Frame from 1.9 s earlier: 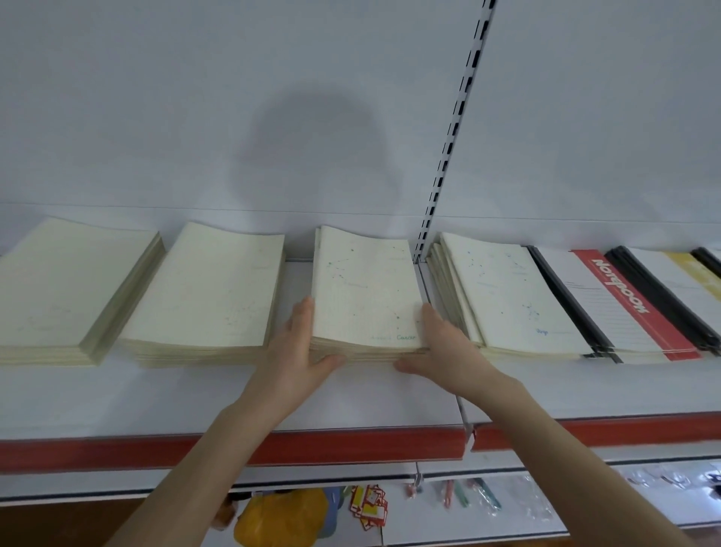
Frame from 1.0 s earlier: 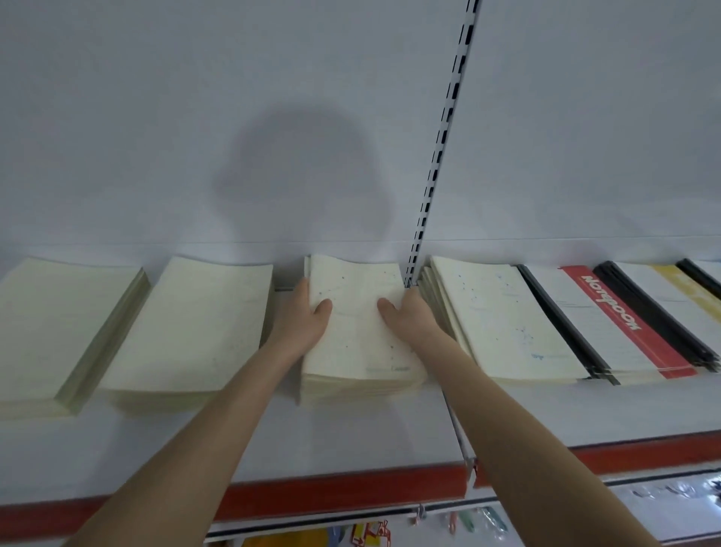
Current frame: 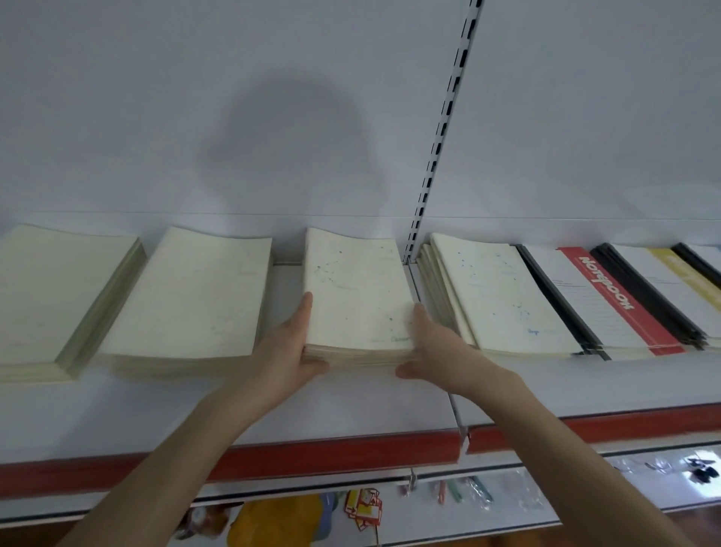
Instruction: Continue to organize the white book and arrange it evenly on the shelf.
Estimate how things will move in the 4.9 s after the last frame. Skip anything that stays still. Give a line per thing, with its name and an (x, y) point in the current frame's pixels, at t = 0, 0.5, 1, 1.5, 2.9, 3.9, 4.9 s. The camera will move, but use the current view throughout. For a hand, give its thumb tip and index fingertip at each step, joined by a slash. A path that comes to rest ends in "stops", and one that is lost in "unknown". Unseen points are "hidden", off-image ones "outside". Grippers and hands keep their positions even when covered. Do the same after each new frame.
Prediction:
left hand: (339, 362)/(316, 285) (323, 361)/(307, 284) (321, 372)/(300, 286) (317, 365)/(300, 289) (317, 273)/(319, 266) (332, 363)/(312, 299) (315, 365)/(282, 307)
right hand: (391, 368)/(405, 310) (403, 362)/(405, 319) (401, 369)/(407, 311) (399, 364)/(407, 312) (376, 271)/(388, 267) (398, 364)/(398, 310) (396, 366)/(407, 307)

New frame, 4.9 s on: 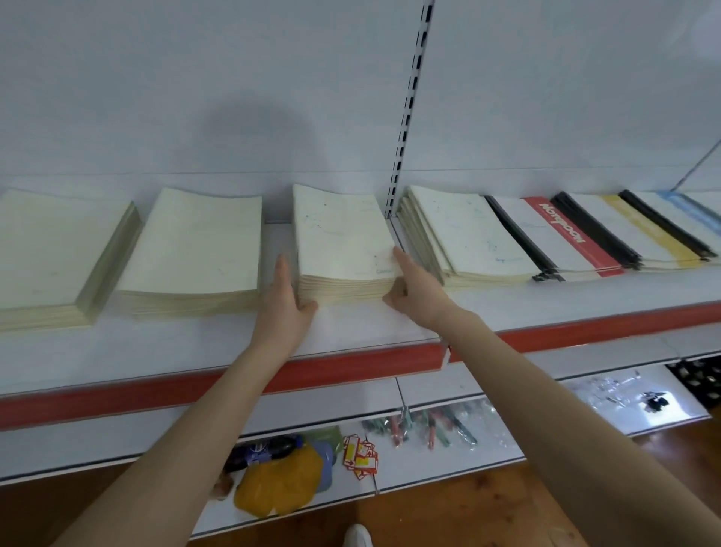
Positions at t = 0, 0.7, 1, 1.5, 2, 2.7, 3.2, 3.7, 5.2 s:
left hand: (313, 299)/(279, 250) (444, 228)/(427, 211) (465, 224)/(447, 212) (456, 225)/(438, 210) (453, 228)/(438, 207) (445, 223)/(415, 195) (448, 222)/(425, 196) (476, 295)/(446, 222) (459, 272)/(443, 230)
right hand: (385, 294)/(391, 245) (501, 230)/(501, 213) (495, 228)/(502, 230) (473, 227)/(482, 221) (481, 223)/(485, 208) (465, 220)/(470, 208) (470, 216)/(479, 207) (515, 297)/(501, 233) (512, 273)/(498, 246)

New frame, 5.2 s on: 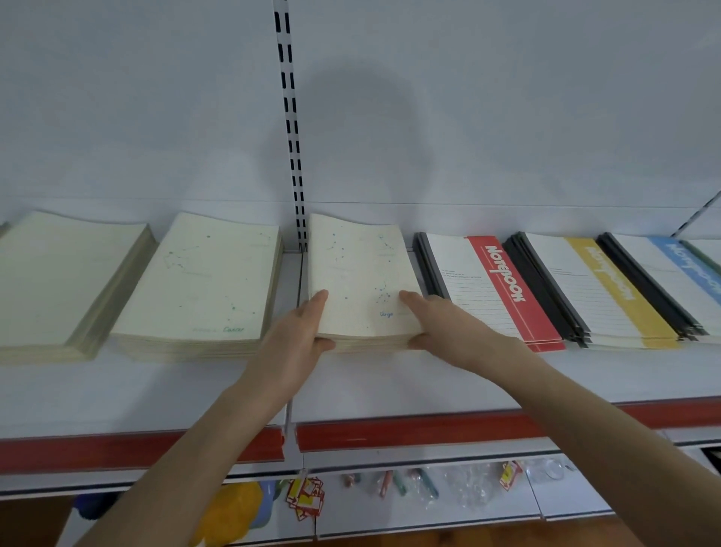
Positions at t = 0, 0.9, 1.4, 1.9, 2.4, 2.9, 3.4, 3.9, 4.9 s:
left hand: (335, 335)/(326, 280) (335, 344)/(323, 276) (332, 347)/(321, 275) (338, 336)/(322, 286) (347, 335)/(326, 283) (338, 268)/(326, 257) (331, 267)/(312, 235) (339, 266)/(324, 245) (357, 326)/(338, 283)
right hand: (408, 339)/(401, 302) (410, 346)/(399, 285) (409, 347)/(404, 277) (407, 340)/(409, 301) (409, 340)/(408, 294) (393, 272)/(404, 259) (389, 268)/(395, 258) (394, 265)/(400, 256) (387, 311)/(401, 284)

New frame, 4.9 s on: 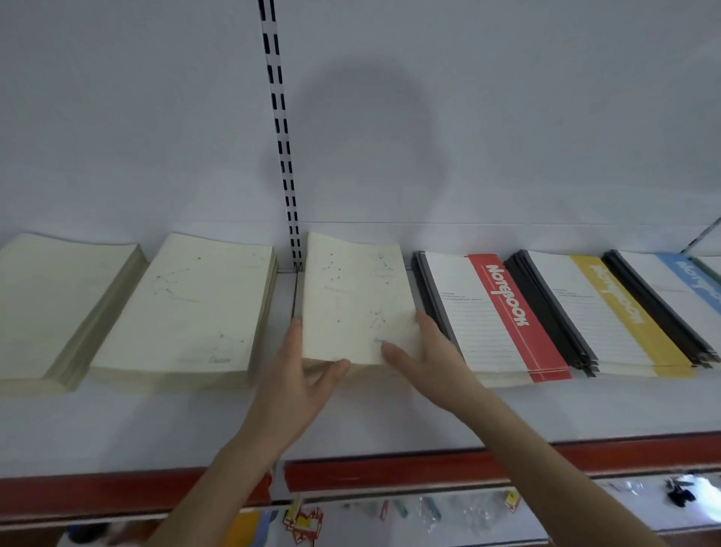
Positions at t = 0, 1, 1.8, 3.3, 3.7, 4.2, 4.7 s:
left hand: (350, 357)/(330, 311) (320, 379)/(302, 310) (323, 378)/(301, 307) (316, 366)/(308, 318) (318, 364)/(310, 323) (308, 360)/(313, 324) (416, 367)/(398, 339)
right hand: (382, 340)/(398, 309) (402, 373)/(404, 311) (404, 379)/(404, 301) (413, 364)/(417, 345) (417, 364)/(412, 335) (420, 357)/(420, 329) (519, 305)/(515, 280)

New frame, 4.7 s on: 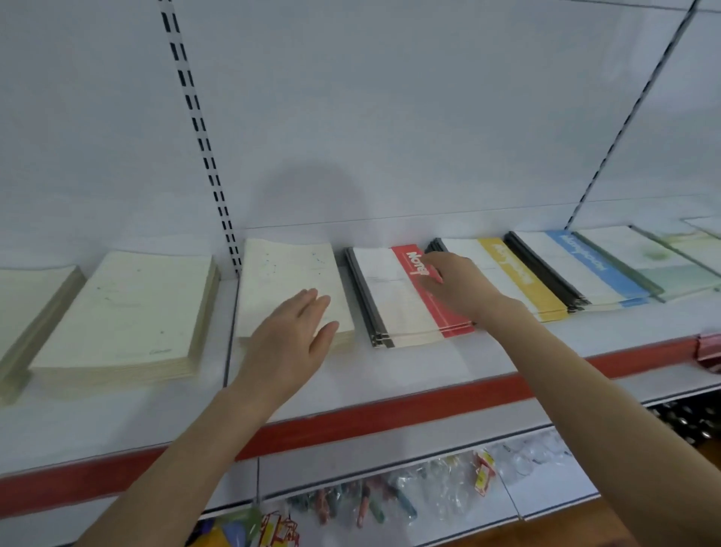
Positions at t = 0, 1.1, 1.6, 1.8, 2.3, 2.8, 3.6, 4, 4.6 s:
left hand: (332, 325)/(322, 311) (425, 316)/(401, 284) (406, 336)/(388, 292) (399, 325)/(388, 293) (394, 336)/(388, 304) (407, 325)/(390, 297) (393, 320)/(387, 305) (391, 327)/(389, 308) (386, 322)/(385, 298)
right hand: (419, 271)/(418, 254) (432, 309)/(426, 286) (444, 333)/(428, 298) (440, 327)/(427, 298) (448, 326)/(428, 295) (447, 326)/(436, 306) (444, 314)/(441, 307) (446, 319)/(440, 306) (444, 317)/(436, 299)

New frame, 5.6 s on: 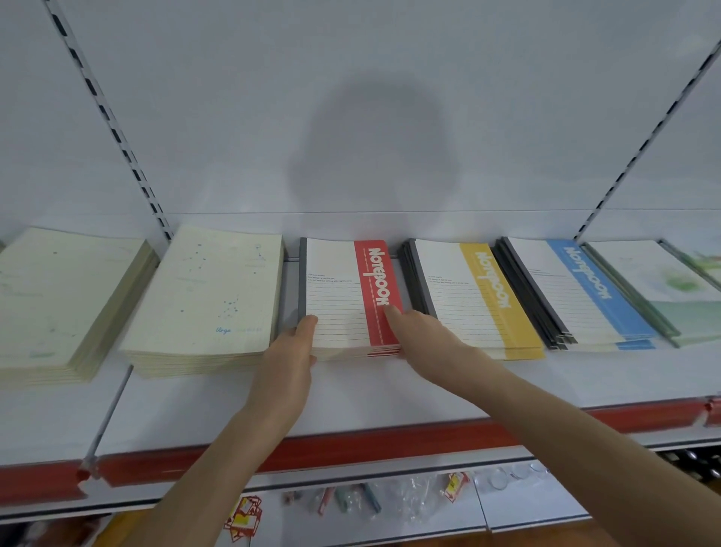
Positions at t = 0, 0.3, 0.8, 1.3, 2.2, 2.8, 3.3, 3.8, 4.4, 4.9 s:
left hand: (311, 345)/(318, 309) (314, 348)/(316, 306) (309, 346)/(312, 310) (309, 345)/(316, 308) (326, 334)/(318, 310) (321, 284)/(311, 276) (321, 286)/(312, 273) (319, 274)/(311, 261) (321, 275)/(314, 261) (320, 305)/(309, 295)
right hand: (400, 337)/(387, 313) (400, 338)/(384, 307) (393, 340)/(388, 314) (387, 341)/(385, 313) (385, 341)/(381, 319) (372, 273)/(380, 257) (372, 274)/(380, 258) (367, 269)/(379, 263) (366, 265)/(375, 254) (372, 295)/(375, 288)

